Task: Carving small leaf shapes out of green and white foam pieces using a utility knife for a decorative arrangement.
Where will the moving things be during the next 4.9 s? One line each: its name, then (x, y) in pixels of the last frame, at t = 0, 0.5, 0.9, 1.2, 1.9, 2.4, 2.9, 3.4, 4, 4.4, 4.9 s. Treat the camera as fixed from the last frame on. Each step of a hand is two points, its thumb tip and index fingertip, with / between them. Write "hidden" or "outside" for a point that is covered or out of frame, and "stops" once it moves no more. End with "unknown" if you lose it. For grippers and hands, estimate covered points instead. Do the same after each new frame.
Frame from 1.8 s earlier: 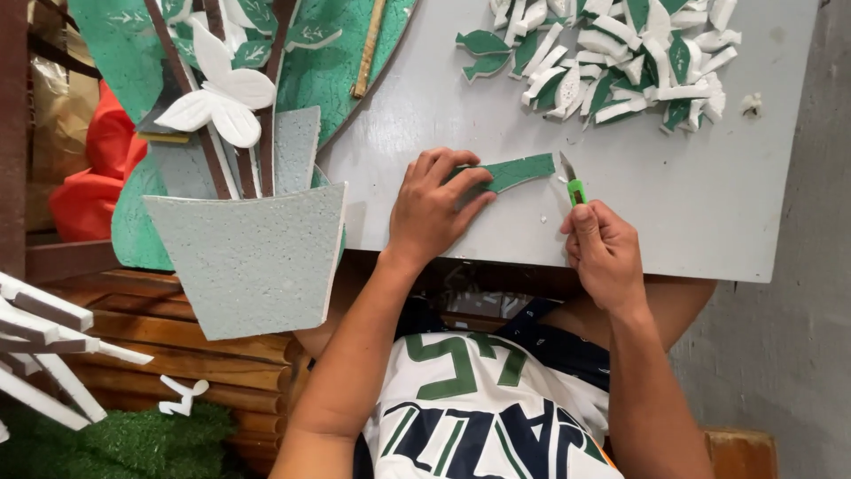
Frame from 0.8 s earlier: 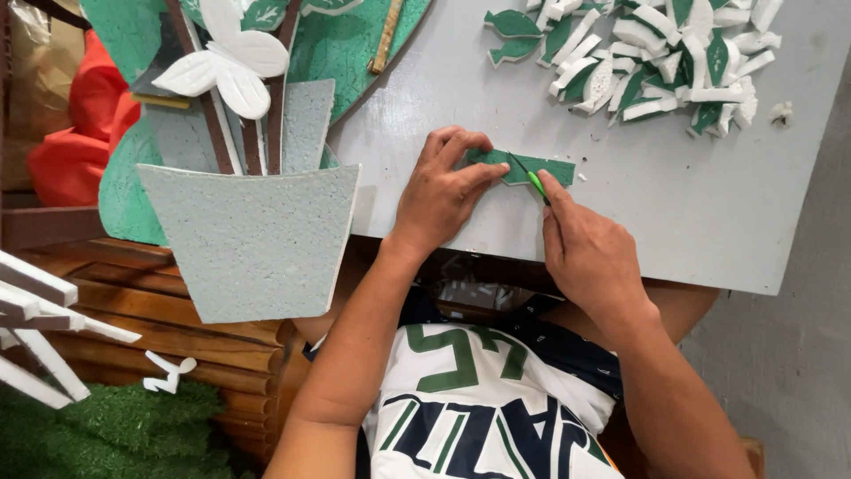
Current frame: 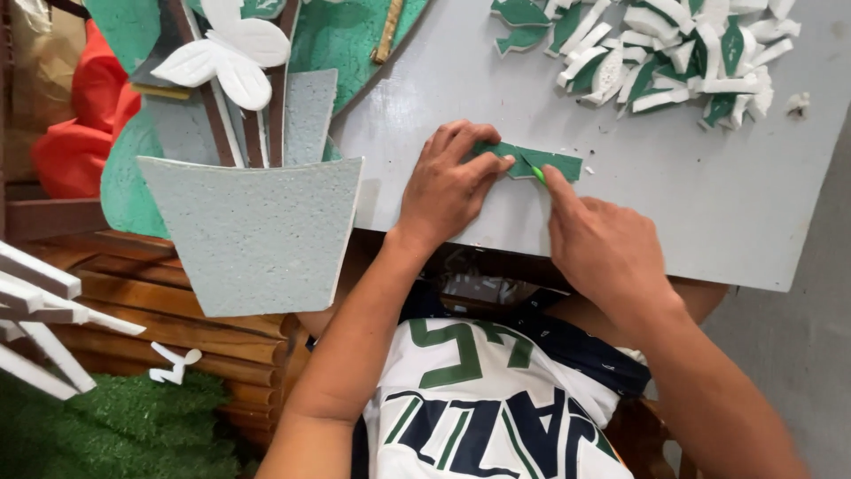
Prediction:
green utility knife: (537, 173) (595, 228) (563, 156) (659, 174) (585, 149) (547, 208) (548, 214) (546, 213) (542, 197) (546, 204) (541, 194)
green foam offcut: hidden hidden (551, 161) (640, 168) (649, 174) stops
left hand: (502, 167)/(503, 169) (504, 166)/(501, 165) (497, 169)/(493, 137) (500, 171)/(500, 121) (499, 158)/(500, 137) (496, 157)/(498, 141) (504, 160)/(498, 146) stops
right hand: (560, 216)/(546, 175) (617, 266)/(604, 222) (554, 185)/(559, 147) (623, 185)/(647, 158) (592, 154)/(570, 148) (554, 204)/(529, 202) (553, 209)/(530, 205) (549, 207)/(530, 203) (546, 192)/(522, 187) (550, 204)/(527, 197) (542, 197)/(520, 190)

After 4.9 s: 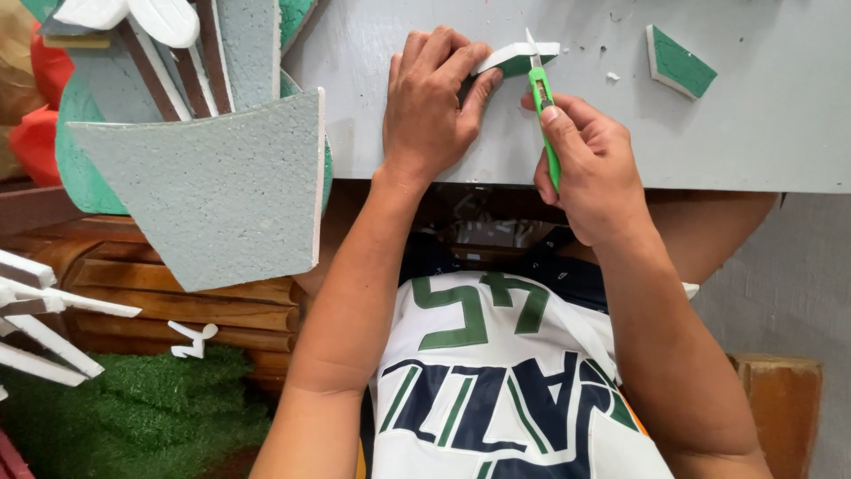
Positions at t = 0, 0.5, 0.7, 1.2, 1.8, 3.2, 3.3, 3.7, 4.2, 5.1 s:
green utility knife: (544, 106) (541, 112) (536, 102) (531, 113) (527, 103) (511, 95) (513, 92) (514, 98) (509, 98) (511, 84)
green and white foam leaf piece: (516, 59) (515, 58) (516, 56) (518, 57) (514, 56) (518, 57) (517, 57) (515, 53) (515, 53) (513, 37)
left hand: (497, 74)/(487, 62) (495, 73)/(489, 64) (496, 73)/(488, 62) (496, 74)/(489, 62) (491, 77)/(482, 64) (492, 79)/(480, 63) (492, 78)/(480, 59) (487, 78)/(475, 65) (492, 77)/(478, 66) (487, 58)/(480, 41)
right hand: (545, 108)/(519, 105) (545, 117)/(516, 110) (539, 105)/(511, 102) (537, 121)/(508, 114) (532, 111)/(504, 103) (519, 121)/(497, 109) (520, 117)/(496, 100) (524, 123)/(502, 110) (519, 127)/(501, 124) (517, 99)/(490, 89)

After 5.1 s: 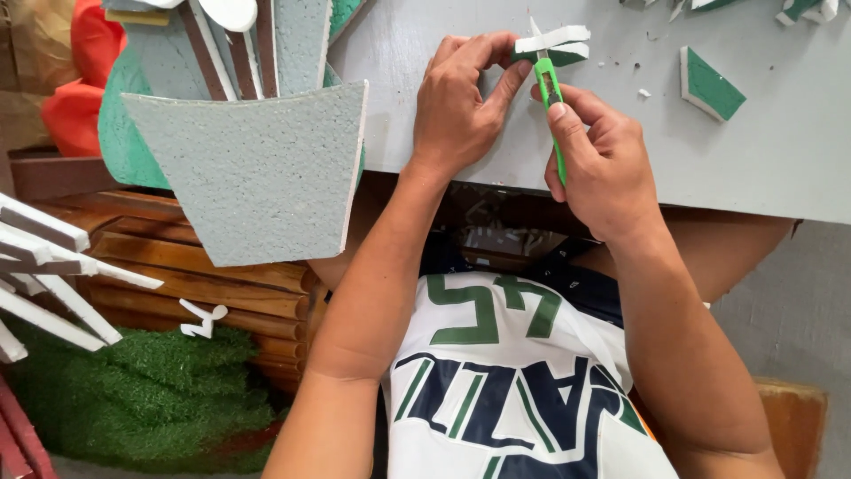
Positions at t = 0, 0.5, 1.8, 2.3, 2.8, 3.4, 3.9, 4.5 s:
green utility knife: (549, 93) (544, 98) (536, 100) (584, 124) (603, 103) (579, 131) (575, 131) (562, 110)
green and white foam leaf piece: (553, 49) (548, 55) (535, 51) (529, 85) (525, 80) (525, 86) (525, 93) (526, 93)
left hand: (526, 67)/(520, 50) (522, 69)/(517, 49) (513, 63)/(510, 47) (513, 76)/(508, 76) (523, 66)/(536, 47) (524, 93)/(532, 78) (519, 99)/(542, 75) (522, 99)/(541, 77)
right hand: (554, 108)/(527, 96) (546, 121)/(523, 103) (543, 110)/(510, 97) (587, 153)/(589, 121) (602, 132)/(605, 112) (584, 150)/(581, 110) (581, 150)/(578, 109) (576, 138)/(569, 98)

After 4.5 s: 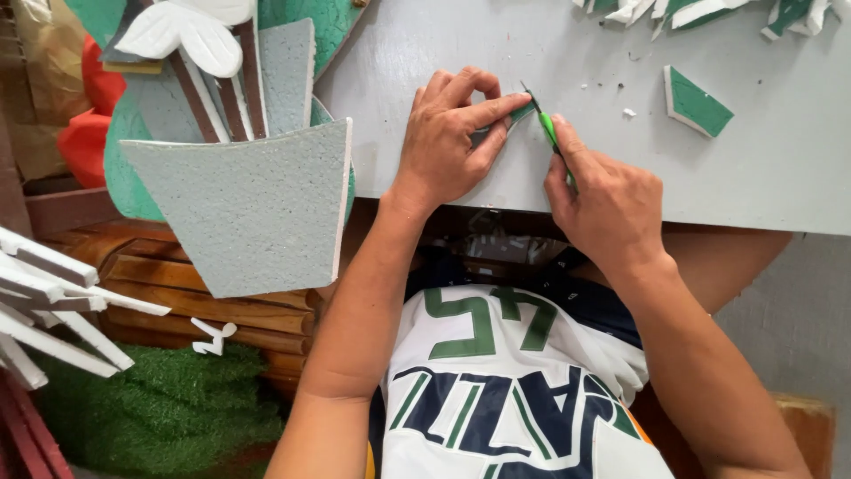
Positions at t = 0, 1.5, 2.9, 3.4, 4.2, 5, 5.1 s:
green utility knife: (549, 130) (599, 115) (553, 92) (554, 79) (554, 70) (555, 55) (555, 57)
green and white foam leaf piece: (512, 116) (524, 61) (530, 46) (531, 27) (535, 27) (538, 33) (540, 34)
left hand: (508, 122)/(526, 100) (529, 64)/(513, 34) (539, 61)/(520, 36) (540, 42)/(521, 19) (539, 39)/(529, 17) (541, 48)/(531, 25) (542, 47)/(529, 26)
right hand: (565, 157)/(556, 118) (601, 154)/(596, 129) (545, 130)/(557, 77) (547, 113)/(558, 51) (552, 116)/(562, 50) (559, 105)/(563, 41) (560, 116)/(566, 50)

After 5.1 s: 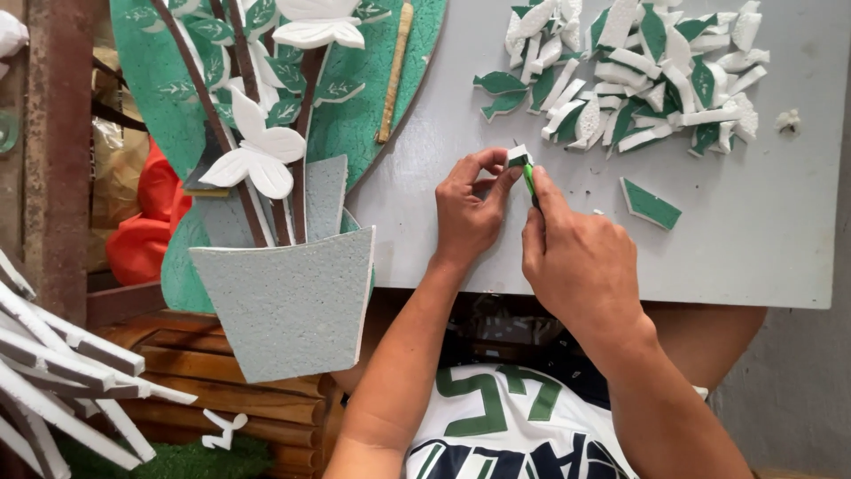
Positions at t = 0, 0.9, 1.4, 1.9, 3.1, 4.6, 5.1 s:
green utility knife: (529, 178) (558, 248) (548, 232) (550, 219) (548, 209) (609, 265) (550, 196)
green and white foam leaf piece: (517, 160) (510, 158) (517, 163) (520, 164) (522, 166) (498, 166) (516, 164)
left hand: (520, 169)/(509, 155) (512, 163)/(498, 144) (518, 168)/(505, 147) (521, 171)/(510, 150) (522, 173)/(516, 154) (491, 168)/(478, 149) (511, 172)/(504, 150)
right hand: (538, 220)/(538, 173) (570, 244)/(548, 208) (555, 225)/(534, 192) (556, 211)/(535, 183) (549, 202)/(536, 178) (598, 285)/(584, 263) (548, 219)/(546, 187)

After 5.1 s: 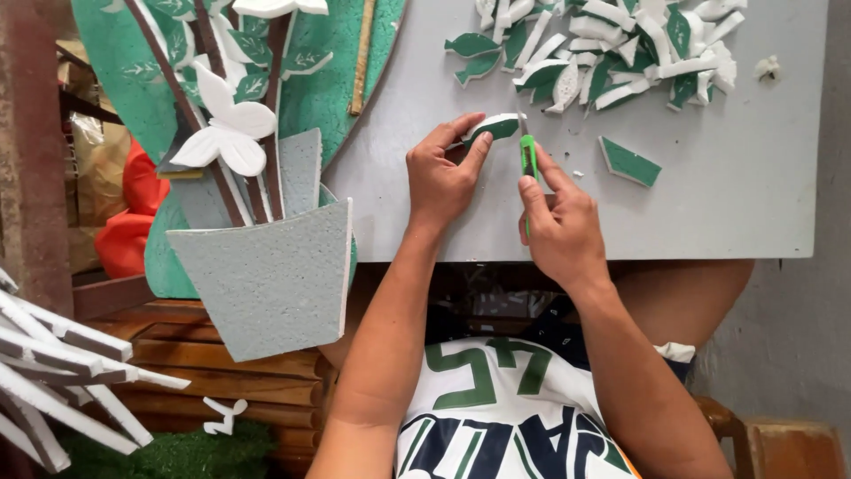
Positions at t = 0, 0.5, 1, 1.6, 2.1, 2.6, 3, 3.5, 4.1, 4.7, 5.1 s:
green utility knife: (528, 157) (524, 161) (526, 162) (524, 167) (519, 164) (519, 164) (517, 167) (509, 163) (507, 149) (505, 159) (501, 157)
left hand: (488, 136)/(480, 114) (494, 137)/(488, 118) (496, 137)/(491, 123) (496, 139)/(491, 127) (497, 141)/(492, 129) (485, 144)/(484, 128) (487, 144)/(487, 129) (486, 143)/(485, 131) (483, 142)/(480, 126) (479, 140)/(476, 134) (478, 140)/(476, 133)
right hand: (526, 180)/(524, 149) (522, 184)/(517, 156) (529, 185)/(520, 156) (524, 184)/(516, 156) (521, 182)/(511, 157) (518, 178)/(511, 156) (521, 183)/(504, 158) (516, 183)/(502, 156) (515, 170)/(502, 141) (516, 179)/(493, 164) (510, 174)/(494, 176)

